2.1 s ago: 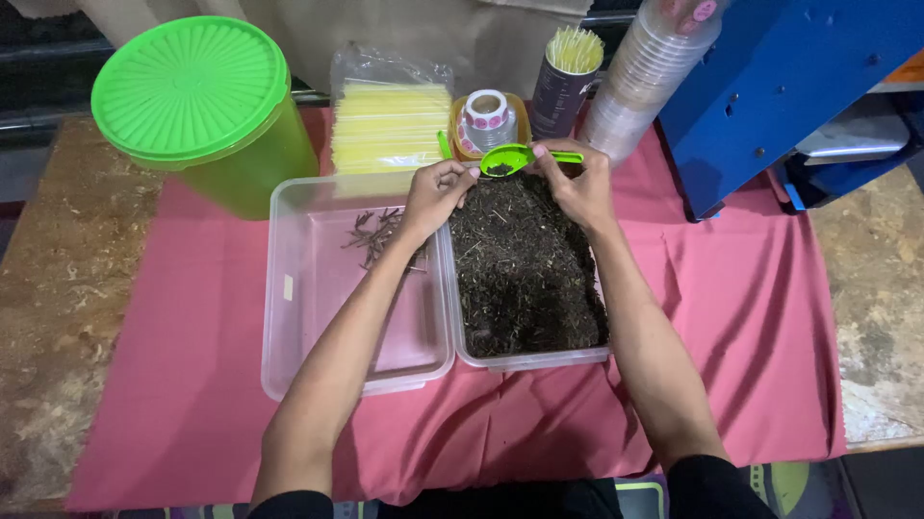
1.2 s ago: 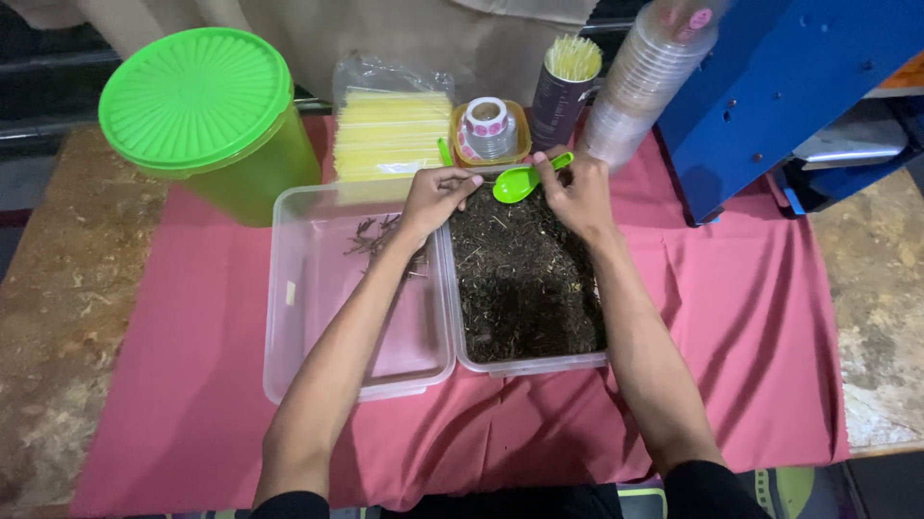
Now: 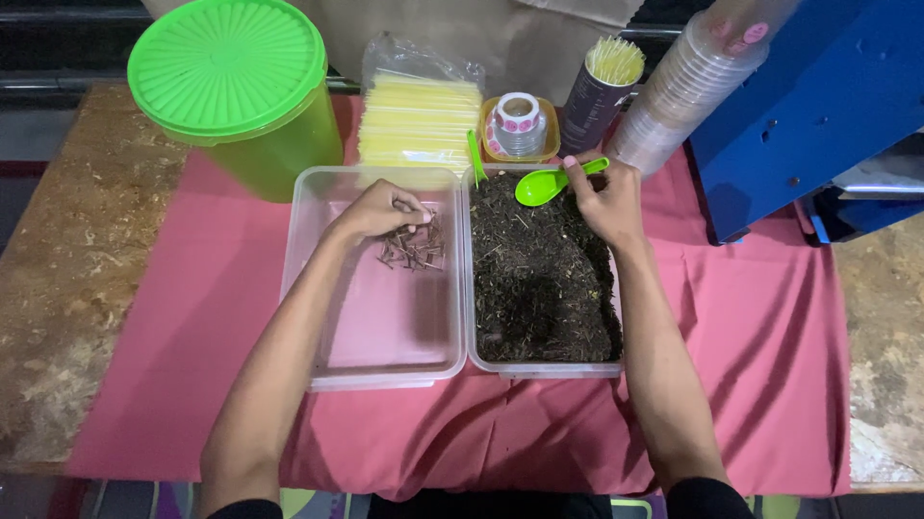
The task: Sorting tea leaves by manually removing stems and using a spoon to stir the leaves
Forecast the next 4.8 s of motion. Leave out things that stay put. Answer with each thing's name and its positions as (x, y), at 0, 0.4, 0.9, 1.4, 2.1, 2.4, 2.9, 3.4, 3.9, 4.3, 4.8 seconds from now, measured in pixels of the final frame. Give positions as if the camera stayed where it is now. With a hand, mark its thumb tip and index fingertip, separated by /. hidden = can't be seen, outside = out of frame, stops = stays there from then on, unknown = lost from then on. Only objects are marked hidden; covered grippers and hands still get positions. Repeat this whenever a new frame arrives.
green plastic spoon: (550, 183) (550, 183) (549, 187) (563, 201) (559, 218) (557, 221) (552, 221) (553, 216) (547, 216) (545, 212) (563, 182)
thin brown tea stem: (429, 216) (410, 226) hidden hidden hidden hidden hidden hidden hidden hidden hidden
left hand: (427, 220)/(431, 214) (408, 227)/(411, 220) (424, 222)/(425, 217) (496, 211)/(500, 206) (508, 204)/(512, 199) (508, 206)/(511, 200) (506, 209)/(511, 203) (507, 215)/(512, 210) (507, 214)/(512, 208) (506, 211)/(511, 204) (500, 199)/(505, 190)
right hand: (568, 160)/(564, 173) (567, 160)/(565, 173) (567, 164)/(564, 171) (577, 174)/(575, 193) (558, 187)/(570, 204) (561, 187)/(574, 208) (553, 190)/(564, 210) (557, 186)/(569, 202) (551, 190)/(562, 205) (557, 185)/(558, 202) (586, 156)/(579, 176)

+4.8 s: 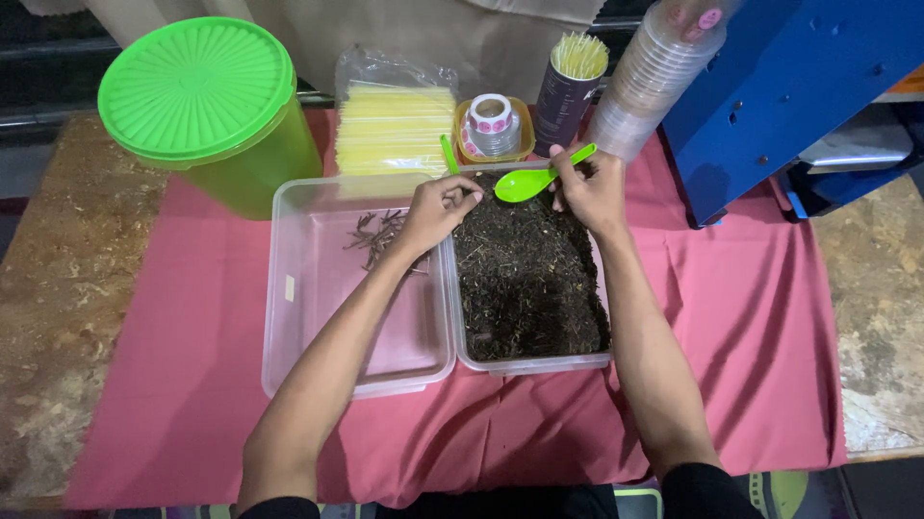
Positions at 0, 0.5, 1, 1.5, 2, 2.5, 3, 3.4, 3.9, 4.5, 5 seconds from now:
thin brown tea stem: hidden hidden hidden (491, 188) (492, 191) (493, 193) (490, 190) (486, 186) (483, 182) (465, 177) (410, 193)
left hand: (476, 200)/(481, 190) (479, 202)/(477, 194) (480, 194)/(485, 184) (486, 202)/(498, 192) (487, 207)/(498, 201) (486, 204)/(494, 199) (480, 203)/(491, 198) (478, 197)/(488, 192) (474, 196)/(486, 189) (453, 187)/(461, 177) (402, 200)/(414, 190)

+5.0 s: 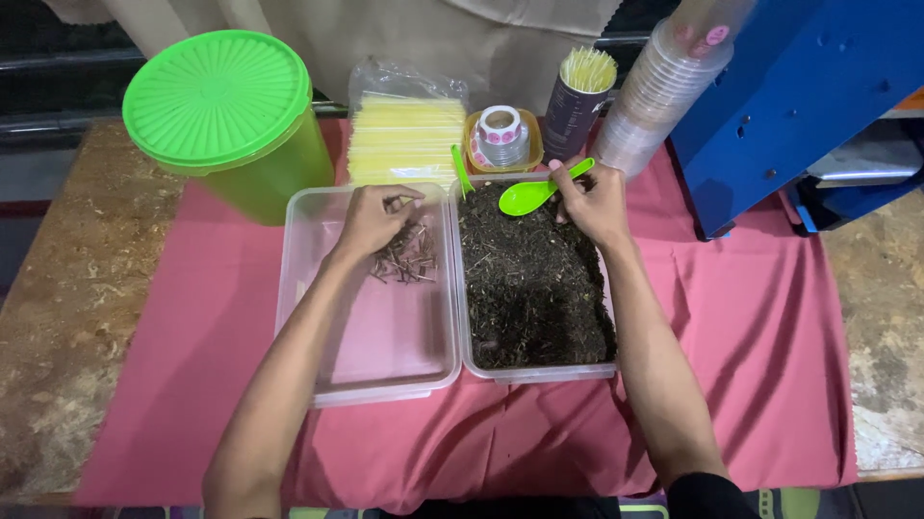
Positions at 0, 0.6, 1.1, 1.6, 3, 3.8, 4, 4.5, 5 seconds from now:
green plastic spoon: (537, 192) (538, 192) (539, 191) (548, 186) (559, 186) (572, 191) (566, 187) stops
thin brown tea stem: (420, 200) (409, 226) hidden hidden hidden hidden hidden hidden hidden
left hand: (412, 206)/(424, 197) (408, 234)/(413, 227) (404, 237)/(404, 231) (452, 201)/(451, 204) (496, 208)/(483, 216) (493, 196)/(482, 208) (494, 192)/(478, 209) (466, 178)/(462, 197) (461, 171)/(449, 183)
right hand: (552, 167)/(548, 185) (553, 166)/(550, 183) (555, 166)/(552, 184) (566, 156)/(562, 179) (580, 151)/(580, 173) (571, 172)/(585, 182) (557, 182)/(560, 185) (544, 179)/(550, 185) (564, 167)/(572, 176)

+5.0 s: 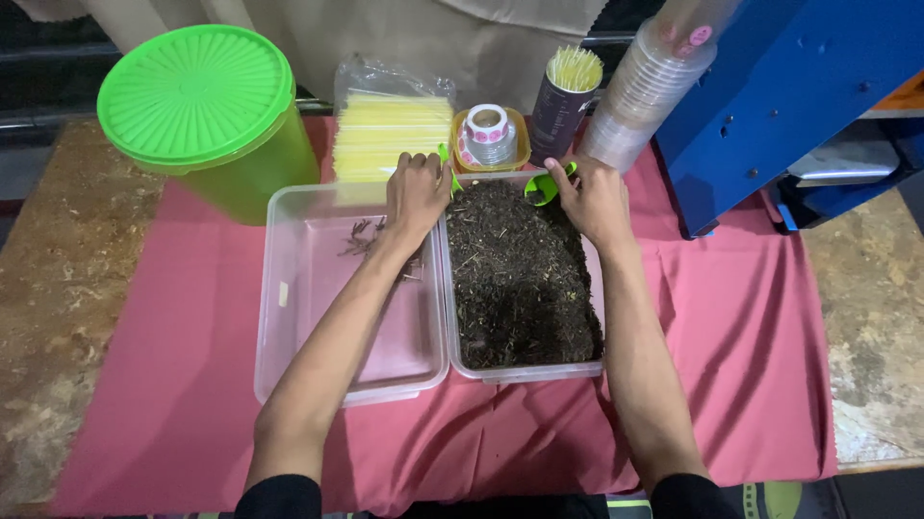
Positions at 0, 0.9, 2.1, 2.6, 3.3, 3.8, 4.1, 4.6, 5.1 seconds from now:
green plastic spoon: (546, 186) (559, 191) (541, 185) (548, 186) (543, 196) (537, 185) (551, 183) (509, 191) (509, 194)
left hand: (448, 169)/(436, 181) (454, 180)/(435, 193) (462, 175)/(433, 196) (457, 177)/(431, 200) (456, 179)/(432, 204) (458, 178)/(433, 197) (445, 171)/(426, 172) (444, 214)/(450, 211) (446, 212)/(452, 213)
right hand: (550, 165)/(558, 174) (563, 174)/(569, 182) (543, 166)/(548, 175) (556, 168)/(561, 177) (537, 187)/(541, 193) (538, 164)/(547, 175) (556, 155)/(566, 171) (518, 167)/(525, 192) (519, 166)/(527, 191)

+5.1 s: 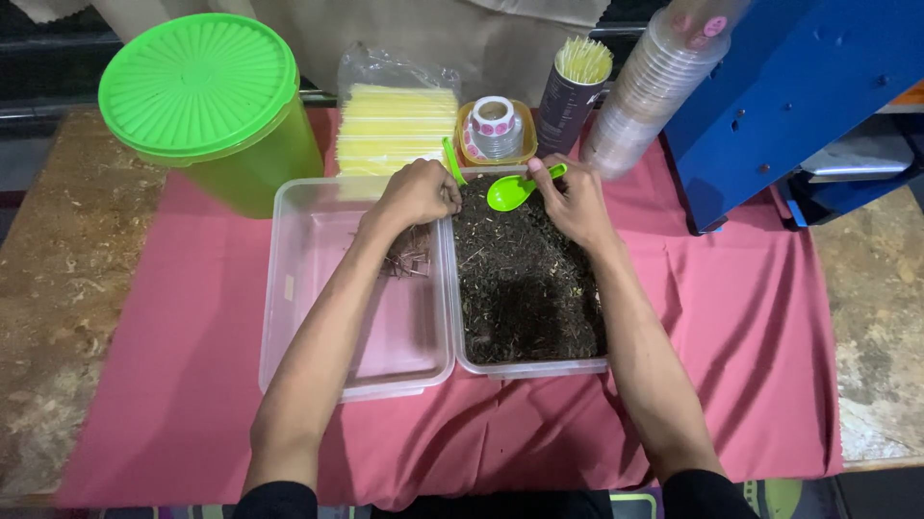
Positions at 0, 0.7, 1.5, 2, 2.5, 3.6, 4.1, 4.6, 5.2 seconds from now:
green plastic spoon: (518, 189) (515, 186) (516, 186) (515, 185) (517, 189) (572, 185) (545, 180) (542, 189) (565, 187)
left hand: (453, 207)/(458, 207) (458, 208)/(456, 206) (470, 216)/(466, 211) (421, 222)/(421, 219) (379, 225)/(383, 231) (460, 214)/(456, 213) (475, 209)/(475, 210) (480, 201)/(482, 196) (482, 206)/(487, 199)
right hand: (528, 161)/(536, 186) (525, 160)/(535, 187) (528, 163)/(538, 185) (526, 159)/(536, 185) (531, 161)/(536, 185) (573, 161)/(583, 173) (529, 177)/(539, 184) (535, 172)/(540, 186) (566, 168)/(581, 179)

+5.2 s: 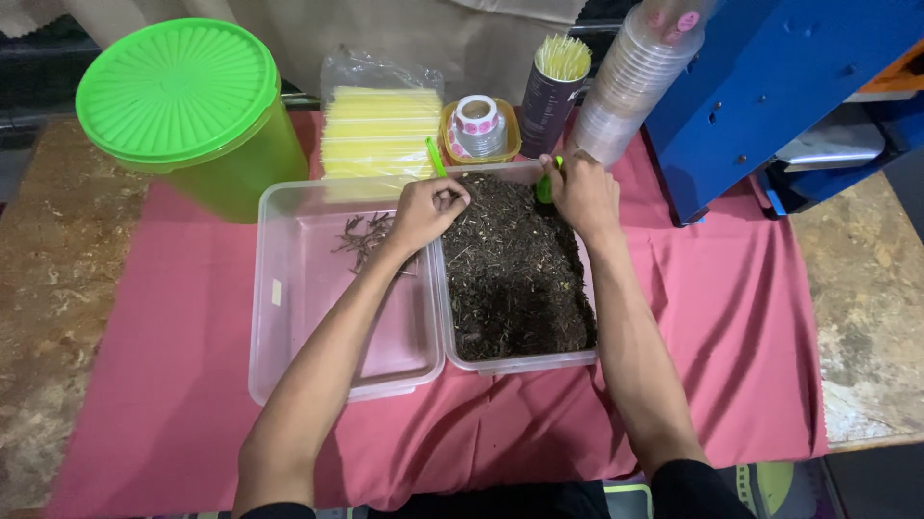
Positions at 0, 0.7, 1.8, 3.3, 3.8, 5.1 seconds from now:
green plastic spoon: (547, 185) (542, 191) (556, 177) (528, 187) (532, 197) (518, 218)
right hand: (548, 166)/(563, 176) (540, 174)/(546, 180) (551, 149)/(566, 167) (528, 159)/(529, 184) (534, 159)/(550, 195) (503, 178)/(528, 217)

